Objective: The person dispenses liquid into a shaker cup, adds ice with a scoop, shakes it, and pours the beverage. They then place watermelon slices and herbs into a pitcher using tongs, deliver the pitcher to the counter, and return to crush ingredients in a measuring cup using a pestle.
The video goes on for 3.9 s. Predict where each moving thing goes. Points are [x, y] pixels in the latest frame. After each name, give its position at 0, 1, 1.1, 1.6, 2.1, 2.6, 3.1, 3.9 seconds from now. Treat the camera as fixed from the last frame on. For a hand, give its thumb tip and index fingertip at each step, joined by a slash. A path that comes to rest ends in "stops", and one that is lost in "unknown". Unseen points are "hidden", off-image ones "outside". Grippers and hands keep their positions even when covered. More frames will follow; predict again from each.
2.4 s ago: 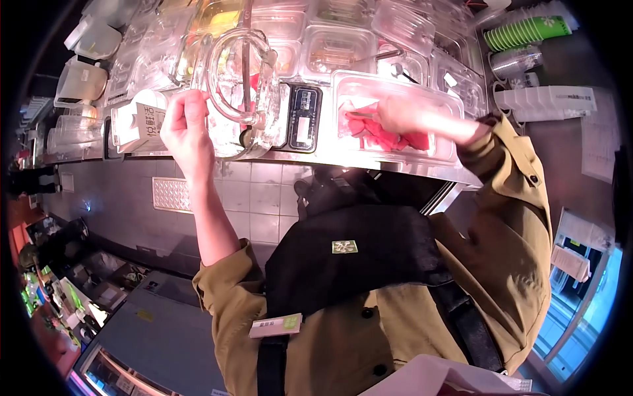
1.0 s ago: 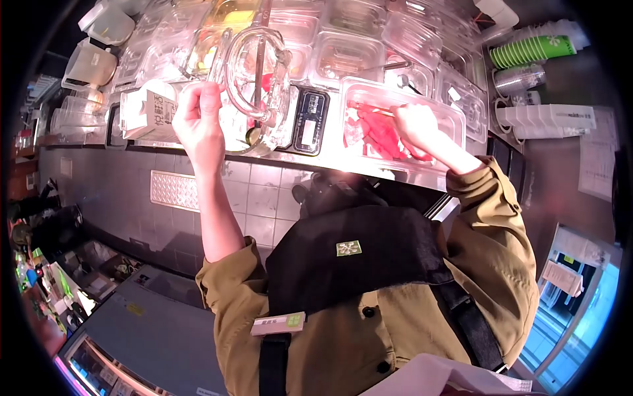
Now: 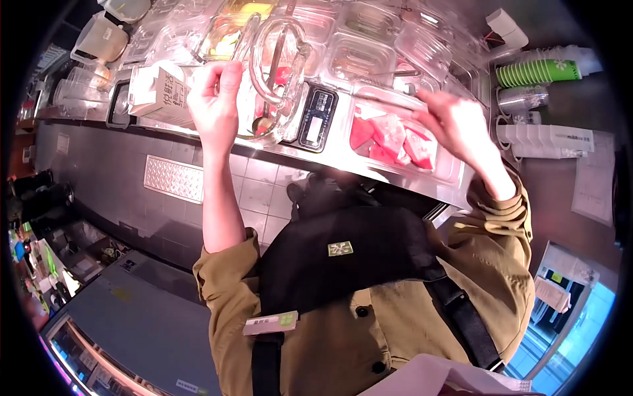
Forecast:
clear glass pitcher: [271, 81] [274, 83] [272, 83] [272, 85] [274, 82] [271, 54] [271, 55] [267, 53]
steel fruit tongs: [396, 102] [378, 135] [383, 138] [321, 70] [425, 101] hidden hidden hidden
watermelon slice: hidden hidden [363, 130] [270, 67] [283, 78] [275, 68] [272, 59] [271, 72]
left hand: [235, 65]/[238, 70] [236, 63]/[240, 70] [235, 63]/[237, 71] [235, 63]/[237, 73] [220, 62]/[235, 64] [243, 87]/[221, 80] [248, 75]/[226, 75] [217, 76]/[220, 70]
right hand: [416, 115]/[421, 97] [390, 153]/[395, 137] [398, 150]/[403, 136] [350, 83]/[354, 56] [437, 124]/[431, 122] outside outside outside

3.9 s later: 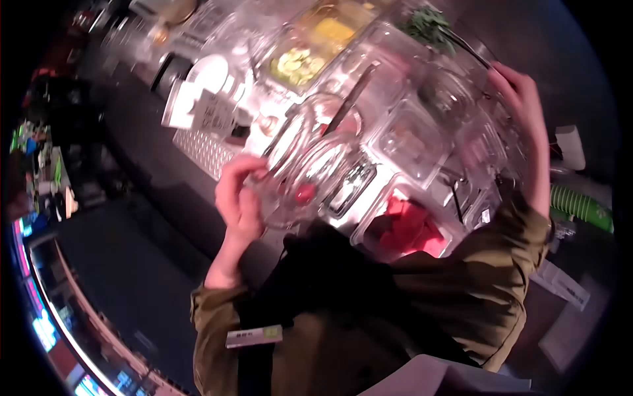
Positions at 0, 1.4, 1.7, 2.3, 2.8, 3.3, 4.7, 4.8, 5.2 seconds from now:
clear glass pitcher: [310, 163] [215, 315] [204, 314] [215, 286] [211, 283] [143, 263] [35, 151] [32, 151] [27, 159]
clear tub of watermelon: [405, 226] [421, 213] [398, 273] [387, 217] [389, 198] hidden hidden hidden hidden
watermelon slice: [306, 192] [241, 332] [219, 330] [233, 293] [231, 290] [158, 276] [41, 150] [37, 149] [32, 158]
bunch of green herbs: [427, 27] [230, 286] [213, 301] [227, 280] [222, 286] [164, 264] [42, 154] [38, 154] [32, 162]
left hand: [248, 187]/[256, 159] [185, 325]/[178, 323] [194, 317]/[190, 319] [206, 296]/[202, 301] [198, 295]/[196, 298] [138, 270]/[137, 273] [28, 153]/[28, 155] [24, 154]/[25, 155] unknown
right hand: [490, 75]/[489, 67] [449, 269]/[447, 267] [407, 331]/[402, 325] [391, 255]/[387, 257] [396, 228]/[393, 227] [378, 309]/[391, 311] [117, 86]/[117, 87] [99, 80]/[100, 81] [57, 106]/[57, 106]

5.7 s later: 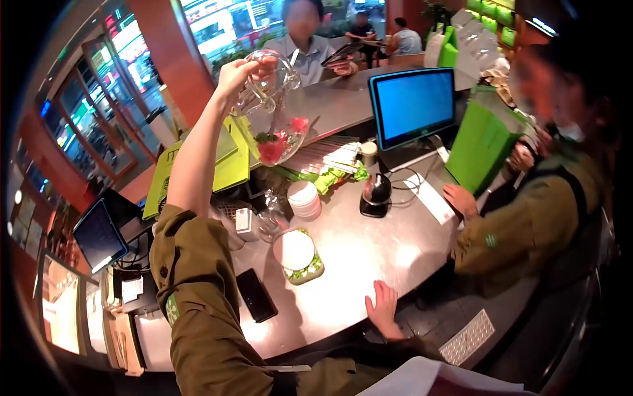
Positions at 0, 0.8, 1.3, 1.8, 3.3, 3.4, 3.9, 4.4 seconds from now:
clear glass pitcher: [273, 111] [294, 79] hidden hidden hidden hidden hidden hidden
watermelon slice: [271, 149] [296, 96] hidden hidden hidden hidden hidden hidden
left hand: [258, 62]/[261, 66] [286, 35]/[280, 33] unknown
right hand: [368, 298]/[377, 284] [367, 299]/[378, 279] outside unknown

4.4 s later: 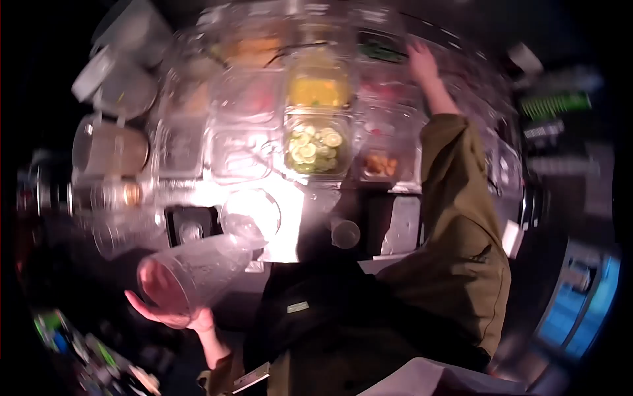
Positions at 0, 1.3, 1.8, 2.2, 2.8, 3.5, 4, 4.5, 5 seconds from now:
slim dark metal tongs: [391, 51] [328, 136] [343, 133] [349, 196] hidden hidden hidden hidden hidden
clear plastic shaker cup: [193, 274] [228, 229] [241, 218] [250, 262] [134, 350] [67, 258] [71, 235] stops
left hand: [205, 308]/[125, 289] [246, 250]/[198, 180] [255, 245]/[212, 166] [273, 282]/[195, 226] [152, 362]/[117, 353] [76, 265]/[60, 255] [80, 249]/[63, 221] [76, 255]/[64, 223] [77, 254]/[69, 230]
right hand: [411, 56]/[410, 44] [352, 137]/[357, 132] [368, 134]/[370, 126] [417, 225]/[409, 168] [138, 293]/[129, 278] [82, 252]/[74, 240] unknown

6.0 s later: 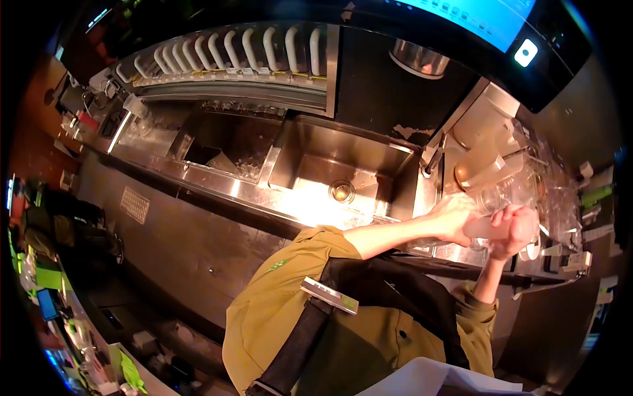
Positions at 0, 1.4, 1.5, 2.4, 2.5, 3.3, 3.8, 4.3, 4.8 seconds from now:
translucent white pestle: [497, 227] [516, 227] [517, 226] [502, 225] [525, 242] [513, 217] [510, 216] stops
left hand: [464, 240]/[472, 220] [477, 246]/[475, 227] [476, 245]/[473, 226] [459, 242]/[476, 228] [459, 244]/[480, 229] [464, 238]/[482, 219] stops
right hand: [517, 222]/[516, 210] [583, 213]/[574, 212] [557, 218]/[549, 215] [511, 225]/[508, 216] [537, 251]/[535, 241] [505, 223]/[517, 213] [511, 246]/[526, 218] [495, 222]/[505, 215] [502, 220]/[509, 212]

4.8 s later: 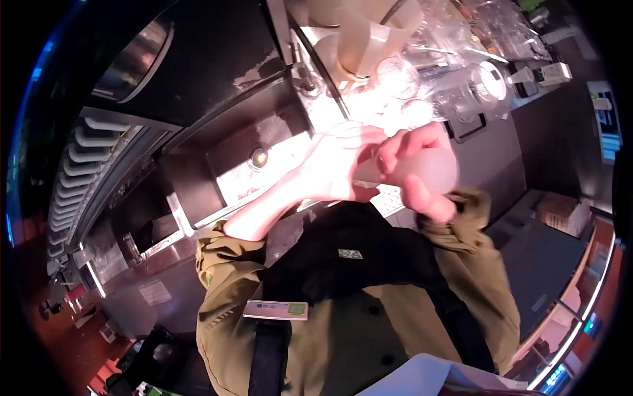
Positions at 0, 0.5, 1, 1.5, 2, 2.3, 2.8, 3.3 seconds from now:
translucent white pestle: [410, 171] [412, 171] [415, 168] [426, 167] [444, 167] [426, 159] [404, 161] [453, 171]
left hand: [371, 186]/[382, 147] [372, 188]/[383, 141] [373, 187]/[386, 147] [373, 187]/[384, 148] [385, 187]/[398, 145] [381, 190]/[385, 149] [378, 194]/[375, 157] [388, 200]/[384, 146]
right hand: [399, 188]/[412, 155] [425, 194]/[423, 159] [398, 196]/[405, 159] [412, 191]/[411, 158] [427, 202]/[438, 170] [401, 182]/[407, 166] [386, 184]/[385, 155] [441, 206]/[453, 163]

